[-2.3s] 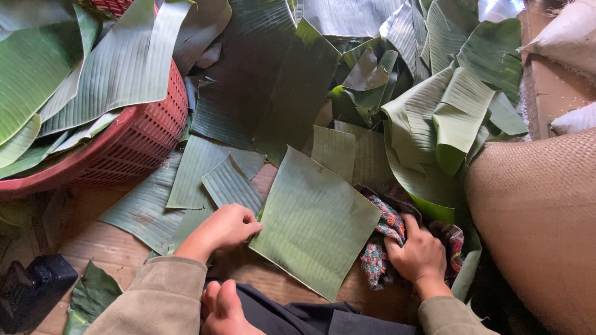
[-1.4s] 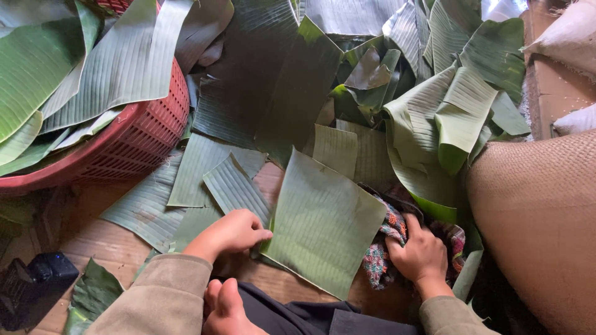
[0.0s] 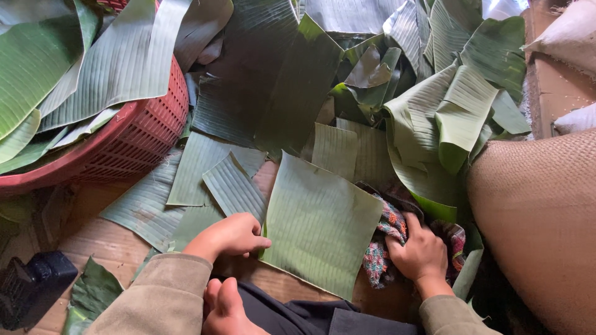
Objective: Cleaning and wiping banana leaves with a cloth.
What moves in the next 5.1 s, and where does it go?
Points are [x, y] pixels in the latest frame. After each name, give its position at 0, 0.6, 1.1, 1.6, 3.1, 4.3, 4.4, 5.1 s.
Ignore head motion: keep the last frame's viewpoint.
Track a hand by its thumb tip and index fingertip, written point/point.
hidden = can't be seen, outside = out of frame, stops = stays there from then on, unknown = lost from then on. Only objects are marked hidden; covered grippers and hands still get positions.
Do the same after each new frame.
patterned multicolored cloth: [396, 239] [394, 235] [393, 233] [392, 234] [393, 236] [393, 236] [393, 236] [370, 183]
square light green banana leaf: [319, 225] [315, 233] [317, 230] [311, 226] [320, 205] [319, 204] [319, 204] [301, 212]
left hand: [268, 243]/[252, 249] [264, 264]/[250, 265] [273, 250]/[254, 257] [264, 249]/[246, 253] [266, 223]/[253, 228] [258, 223]/[254, 229] [260, 225]/[252, 226] [261, 237]/[252, 234]
right hand: [389, 235]/[404, 214] [389, 235]/[404, 214] [388, 234]/[404, 212] [388, 234]/[403, 212] [388, 234]/[402, 213] [388, 234]/[402, 213] [389, 235]/[402, 213] [334, 222]/[343, 209]

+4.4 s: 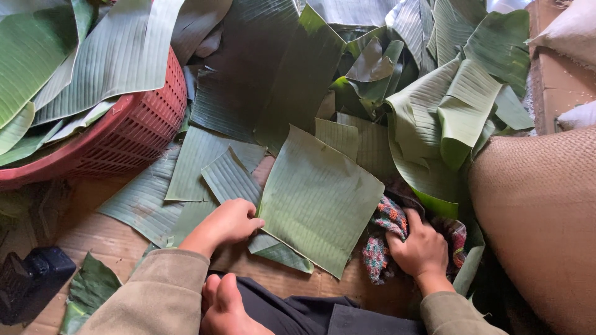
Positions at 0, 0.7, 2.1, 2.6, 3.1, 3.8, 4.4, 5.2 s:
patterned multicolored cloth: [395, 233] [372, 179] hidden hidden [414, 259] [402, 257] [406, 258] [403, 253]
square light green banana leaf: [319, 200] [301, 207] outside [57, 77] stops
rectangular pale banana leaf: [374, 147] [374, 147] [374, 147] [374, 147] [362, 212] [270, 163] [303, 183] [309, 184]
left hand: [260, 221]/[252, 222] [261, 233]/[252, 230] [64, 123]/[61, 108] [340, 138]/[328, 118] [349, 183]/[338, 200] [217, 168]/[211, 155] [247, 210]/[235, 211] [241, 203]/[253, 183]
right hand: [390, 232]/[404, 210] [335, 219]/[344, 205] unknown

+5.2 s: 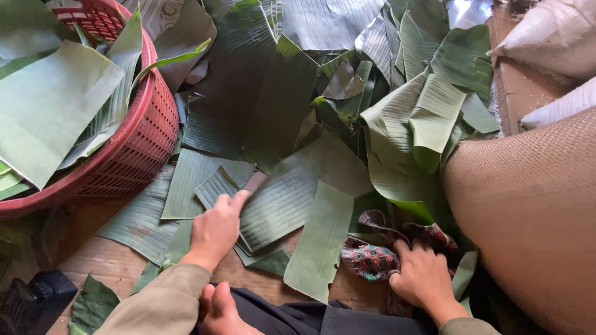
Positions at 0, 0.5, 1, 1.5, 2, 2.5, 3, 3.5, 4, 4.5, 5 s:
rectangular pale banana leaf: [293, 191] [305, 184] [300, 194] [298, 193] [301, 195] [304, 196] [303, 190] [294, 171] [296, 169] [334, 209] [324, 227]
left hand: [230, 212]/[242, 193] [262, 228]/[267, 208] [252, 221]/[247, 208] [244, 208]/[241, 208] [254, 213]/[246, 220] [253, 218]/[248, 233] [255, 218]/[245, 234] [244, 210]/[240, 221] [241, 212]/[242, 224] [264, 232]/[262, 244] [264, 250]/[254, 262]
right hand: [399, 271]/[399, 247] [399, 269]/[400, 248] [399, 267]/[401, 246] [399, 267]/[400, 243] [398, 266]/[400, 242] [397, 266]/[400, 244] [397, 265]/[401, 241] [396, 265]/[399, 240] [397, 265]/[400, 241] [396, 263]/[399, 239] [406, 247]/[410, 225]

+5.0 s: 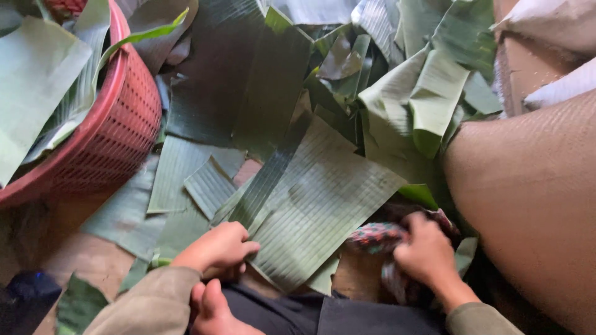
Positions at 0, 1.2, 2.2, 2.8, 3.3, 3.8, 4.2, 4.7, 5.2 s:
patterned multicolored cloth: [396, 237] [408, 205] [356, 184] hidden hidden [393, 224] [397, 222] [403, 217] [329, 191]
rectangular pale banana leaf: [321, 219] [317, 210] [295, 232] [186, 151] outside outside stops
long ribbed banana leaf: [293, 167] [293, 167] [293, 167] [293, 167] [293, 167] [293, 167] [289, 208] [295, 210] [281, 231]
left hand: [260, 246]/[250, 258] [247, 217]/[246, 214] [270, 264]/[268, 263] [15, 204]/[18, 200] [6, 189]/outside [245, 235]/[251, 210] [250, 237]/[241, 205] [262, 251]/[261, 250] [268, 267]/[254, 255]
right hand: [406, 239]/[410, 216] [400, 217]/[412, 208] [321, 195]/[328, 192] unknown

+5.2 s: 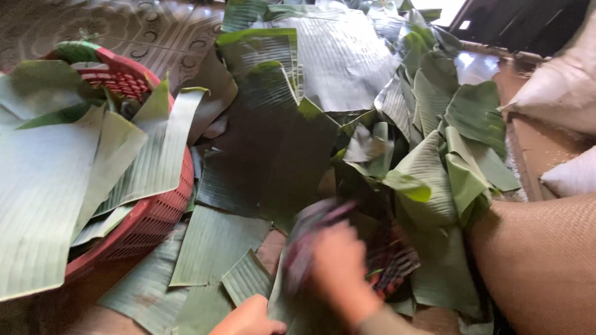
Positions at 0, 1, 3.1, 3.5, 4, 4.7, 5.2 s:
patterned multicolored cloth: [345, 247] [413, 280] [394, 296] [415, 294] [414, 288] [301, 264] [335, 218]
long ribbed banana leaf: [303, 298] [312, 275] [46, 195] stops
broad green banana leaf: hidden hidden [355, 264] [357, 270] [304, 282] [293, 232] [287, 262]
left hand: [280, 326]/[264, 310] [259, 298]/[264, 277] [276, 287]/[297, 269] [300, 273]/[304, 271] [269, 303]/[265, 296] [259, 284]/[252, 278] [264, 295]/[252, 296]
right hand: [329, 250]/[331, 249] [427, 301]/[431, 277] outside/[408, 313] [429, 331]/[435, 288] [441, 316]/[448, 281] [287, 292]/[287, 287] [311, 217]/[313, 218]

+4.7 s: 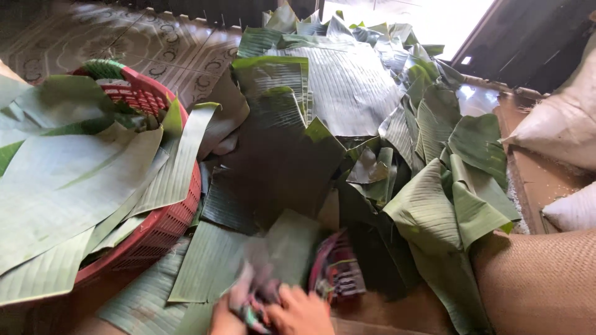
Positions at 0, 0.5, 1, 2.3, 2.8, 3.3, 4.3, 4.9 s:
patterned multicolored cloth: [298, 279] [332, 234] [397, 306] hidden hidden hidden outside outside
broad green banana leaf: [291, 247] [283, 277] [296, 279] [318, 315] [77, 190] stops
split blue-green banana leaf: [228, 203] [228, 203] [228, 203] [228, 203] [228, 203] [237, 212] [317, 289] [312, 278]
left hand: [255, 299]/[248, 293] [259, 310]/[246, 312] [247, 290]/[250, 272] [226, 304]/[239, 294] [162, 248]/[168, 224] [222, 235]/[224, 232] [273, 320]/[266, 298] [278, 315]/[276, 298]
right hand: [284, 308]/[284, 303] [308, 232]/[310, 233] [398, 328]/[402, 317] unknown

